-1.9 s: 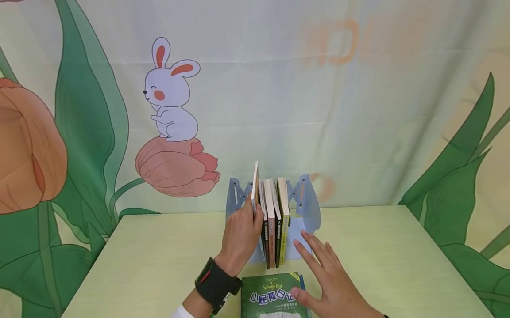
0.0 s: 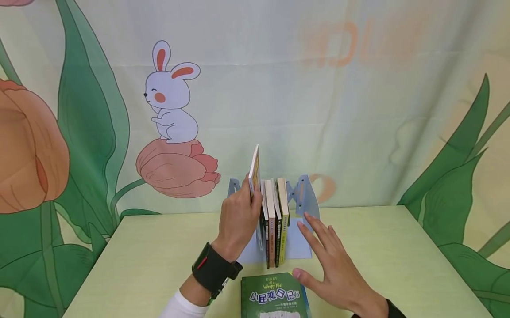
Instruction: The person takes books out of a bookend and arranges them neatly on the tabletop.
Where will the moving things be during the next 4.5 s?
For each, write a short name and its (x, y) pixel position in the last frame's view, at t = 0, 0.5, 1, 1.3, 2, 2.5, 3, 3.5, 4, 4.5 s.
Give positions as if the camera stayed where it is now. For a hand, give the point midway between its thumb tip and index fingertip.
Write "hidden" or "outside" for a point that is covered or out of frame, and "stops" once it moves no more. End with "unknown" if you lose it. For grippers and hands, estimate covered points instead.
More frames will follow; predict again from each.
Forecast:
light blue book with red title banner: (257, 192) (254, 190) (253, 187) (253, 183) (251, 175) (250, 174) (250, 171) (251, 174) (252, 180) (254, 196)
left hand: (250, 180) (248, 178) (246, 177) (246, 174) (241, 169) (239, 169) (237, 169) (234, 170) (231, 172) (230, 179)

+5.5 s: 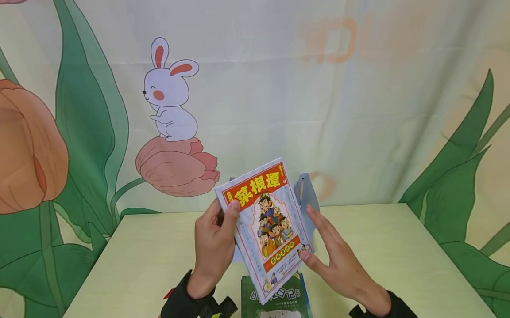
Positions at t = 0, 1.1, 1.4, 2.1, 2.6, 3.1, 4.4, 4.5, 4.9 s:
light blue book with red title banner: (265, 228) (271, 248) (273, 251) (276, 254) (276, 255) (278, 255) (279, 266) (279, 266) (278, 270)
left hand: (237, 195) (240, 207) (242, 210) (242, 213) (239, 215) (239, 229) (239, 241) (239, 241) (239, 245)
right hand: (294, 222) (289, 225) (291, 224) (297, 224) (300, 228) (303, 229) (299, 240) (298, 241) (298, 245)

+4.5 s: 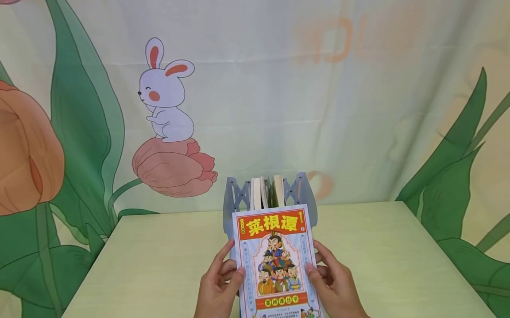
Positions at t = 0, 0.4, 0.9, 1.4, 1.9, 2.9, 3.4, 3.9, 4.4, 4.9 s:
light blue book with red title banner: (276, 266) (275, 269) (276, 277) (275, 283) (275, 287) (275, 293) (276, 297) (276, 301) (276, 304) (276, 306)
left hand: (236, 241) (236, 245) (237, 252) (238, 258) (238, 263) (240, 270) (241, 273) (243, 278) (243, 282) (243, 286)
right hand: (295, 241) (295, 245) (295, 251) (294, 259) (292, 261) (291, 265) (290, 268) (290, 273) (290, 277) (289, 281)

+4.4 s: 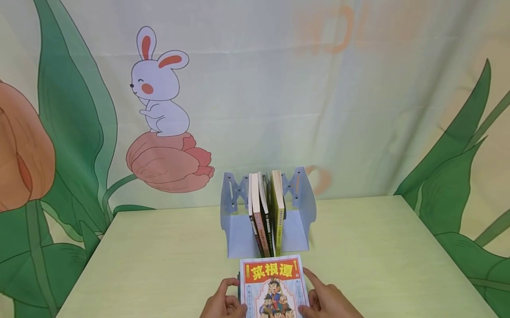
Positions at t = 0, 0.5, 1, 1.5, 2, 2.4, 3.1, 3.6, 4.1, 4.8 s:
left hand: (241, 279) (241, 282) (241, 285) (241, 286) (243, 284) (241, 277) (245, 272) (245, 260) (245, 243) (248, 222)
right hand: (288, 273) (288, 277) (287, 279) (286, 280) (287, 281) (287, 275) (282, 267) (280, 266) (277, 264) (277, 262)

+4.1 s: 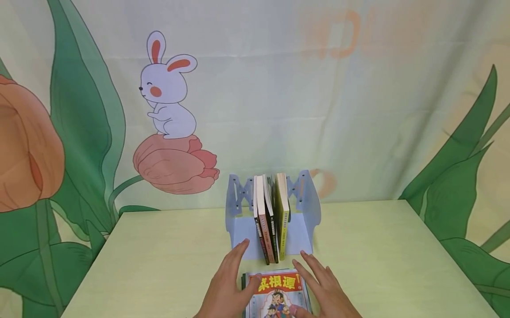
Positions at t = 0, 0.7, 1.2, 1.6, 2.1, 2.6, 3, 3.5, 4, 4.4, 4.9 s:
left hand: (250, 244) (253, 223) (250, 213) (251, 210) (252, 210) stops

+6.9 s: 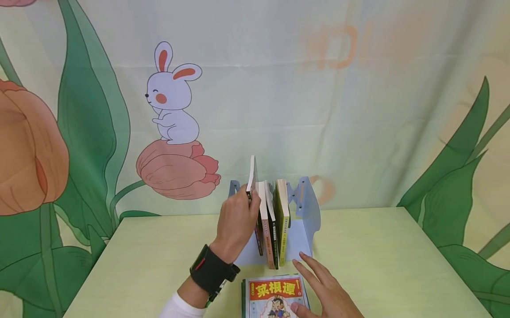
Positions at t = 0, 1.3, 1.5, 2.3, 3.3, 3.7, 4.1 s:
dark illustrated book with black spine: (253, 202) (253, 192) (252, 190) (251, 183) (246, 175) (244, 172) (248, 168)
left hand: (249, 193) (247, 180) (247, 178) (245, 170) (240, 163) (238, 158) (238, 153)
right hand: (280, 265) (281, 264) (282, 264) (283, 261) (285, 254) (286, 253) (289, 250)

